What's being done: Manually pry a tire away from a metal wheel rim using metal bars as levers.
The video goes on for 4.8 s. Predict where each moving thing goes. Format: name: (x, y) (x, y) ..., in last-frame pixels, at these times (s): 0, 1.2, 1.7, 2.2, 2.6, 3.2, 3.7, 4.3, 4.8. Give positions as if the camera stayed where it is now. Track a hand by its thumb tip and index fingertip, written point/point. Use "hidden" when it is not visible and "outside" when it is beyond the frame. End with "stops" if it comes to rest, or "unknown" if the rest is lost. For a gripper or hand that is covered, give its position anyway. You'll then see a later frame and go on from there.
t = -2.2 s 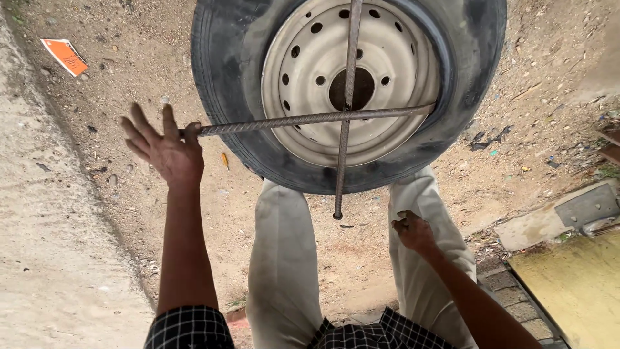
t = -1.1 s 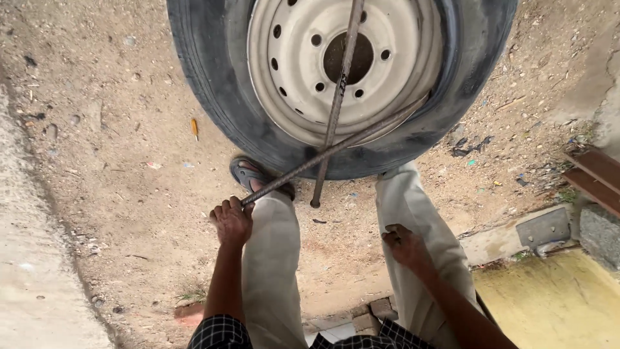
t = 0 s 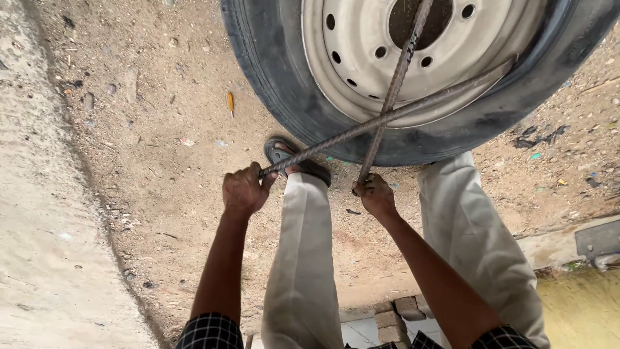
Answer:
ribbed steel pry bar with curved flat tip: (380, 120) (311, 196) (346, 216) (402, 247) (475, 289) (460, 316) (489, 268) (468, 251) (455, 239)
straight rusty steel pry bar: (395, 87) (601, 187) outside outside stops
left hand: (277, 172)/(258, 181) (311, 308)/(299, 319) unknown
right hand: (354, 186)/(366, 181) (610, 324)/(605, 322) outside (569, 237)/(565, 223) outside/(443, 331) outside outside/(515, 333) (493, 345)/(474, 320) (477, 344)/(454, 326)

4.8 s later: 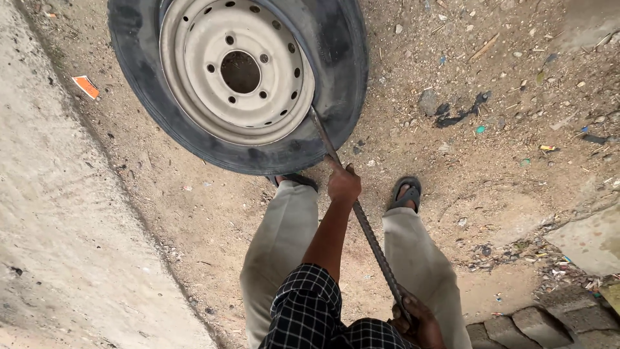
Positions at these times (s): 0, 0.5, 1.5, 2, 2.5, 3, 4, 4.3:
ribbed steel pry bar with curved flat tip: (357, 208) (362, 207) (168, 84) (190, 81) (232, 124) (288, 175) (313, 236) (301, 226)
left hand: (351, 168)/(323, 158) (344, 158)/(327, 155) (97, 51)/(114, 56) (116, 39)/(109, 62) (159, 127)/(150, 131) (225, 223)/(217, 228) (245, 266)/(251, 258) (299, 235)/(285, 213)
right hand: (404, 309)/(392, 297) (397, 321)/(393, 311) (47, 149)/(69, 106) (338, 286)/(362, 271) (340, 272)/(363, 258) (325, 272)/(349, 257) (282, 327)/(301, 314) (288, 318)/(302, 302)

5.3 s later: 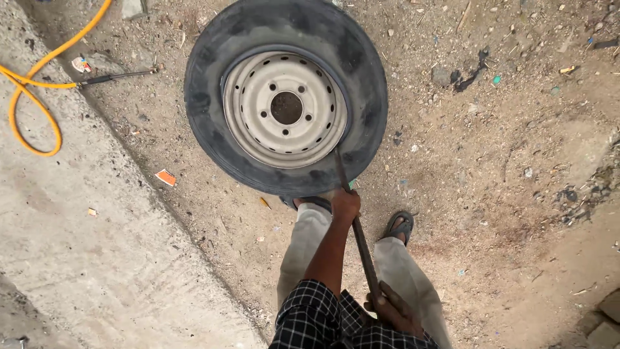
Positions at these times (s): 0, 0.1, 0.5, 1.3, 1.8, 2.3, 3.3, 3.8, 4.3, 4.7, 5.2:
ribbed steel pry bar with curved flat tip: (357, 228) (360, 233) (323, 188) (224, 115) (235, 130) (225, 144) (324, 253) (306, 255) (287, 253) (284, 251) (262, 232)
left hand: (353, 189)/(349, 193) (353, 190)/(349, 194) (316, 177)/(322, 177) (172, 81)/(182, 93) (188, 130)/(190, 135) (212, 133)/(200, 137) (317, 292)/(322, 288) (312, 268)/(303, 250) (301, 245)/(287, 231) (299, 223)/(288, 223) (286, 201)/(280, 210)
right hand: (375, 302)/(372, 291) (373, 308)/(374, 287) (244, 198)/(247, 192) (355, 200)/(369, 180) (418, 234)/(435, 220) (414, 229)/(431, 216) (326, 336)/(336, 320) (308, 336)/(308, 323) (290, 328)/(284, 324) (274, 323)/(271, 320) (203, 274)/(216, 263)

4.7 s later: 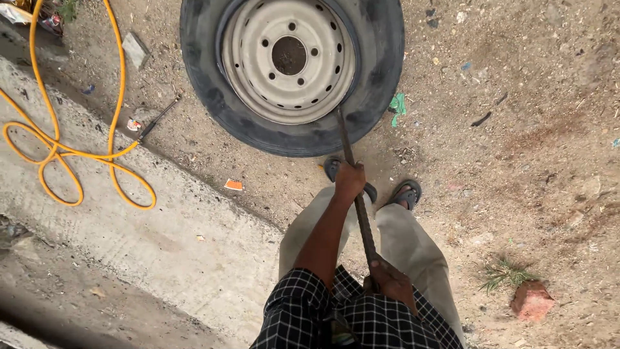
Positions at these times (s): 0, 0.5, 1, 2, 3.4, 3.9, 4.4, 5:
ribbed steel pry bar with curved flat tip: (358, 199) (317, 183) (217, 73) (169, 147) (261, 213) (260, 206) (268, 211) (221, 183)
left hand: (359, 165)/(350, 170) (332, 147)/(332, 160) (211, 54)/(215, 48) (149, 144)/(155, 155) (273, 199)/(260, 182) (273, 177)/(264, 174) (283, 161)/(275, 165) (249, 167)/(249, 175)
right hand: (372, 265)/(371, 265) (259, 228)/(266, 214) (101, 11)/(117, 7) (234, 207)/(259, 197) (253, 290)/(249, 287) (249, 287)/(243, 284) unknown

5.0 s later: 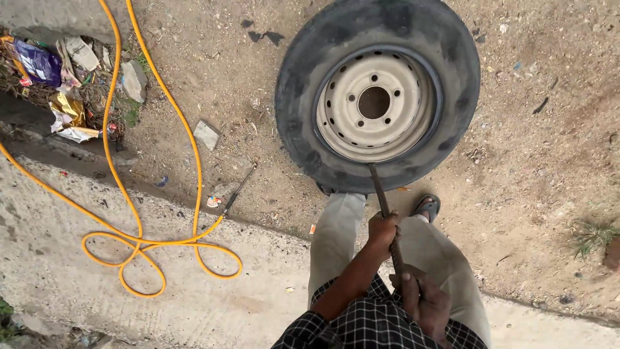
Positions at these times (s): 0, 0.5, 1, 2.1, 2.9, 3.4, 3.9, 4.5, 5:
ribbed steel pry bar with curved flat tip: (391, 233) (416, 206) (431, 63) (397, 87) (397, 87) (397, 87) (407, 51) (369, 39) outside
left hand: (398, 211)/(398, 218) (413, 179)/(415, 184) (374, 194)/(371, 193) (290, 182)/(301, 181) (293, 159)/(312, 159) (321, 227)/(320, 227) (364, 248)/(358, 250) (362, 240)/(360, 245) (353, 233)/(353, 239)
right hand: (410, 276)/(402, 270) (442, 204)/(434, 211) outside (352, 127)/(342, 89) (363, 123)/(353, 94) (360, 126)/(344, 96) (390, 110)/(403, 96) (366, 23)/(365, 25) (431, 156)/(435, 138)

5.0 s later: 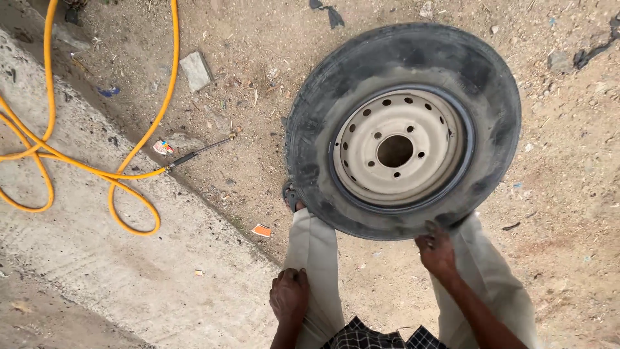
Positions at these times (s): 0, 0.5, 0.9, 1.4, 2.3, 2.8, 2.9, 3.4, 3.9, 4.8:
ribbed steel pry bar with curved flat tip: (419, 3) outside stops
left hand: (302, 271)/(298, 276) outside outside outside outside outside outside outside outside outside
right hand: (417, 233)/(428, 217) outside outside outside unknown

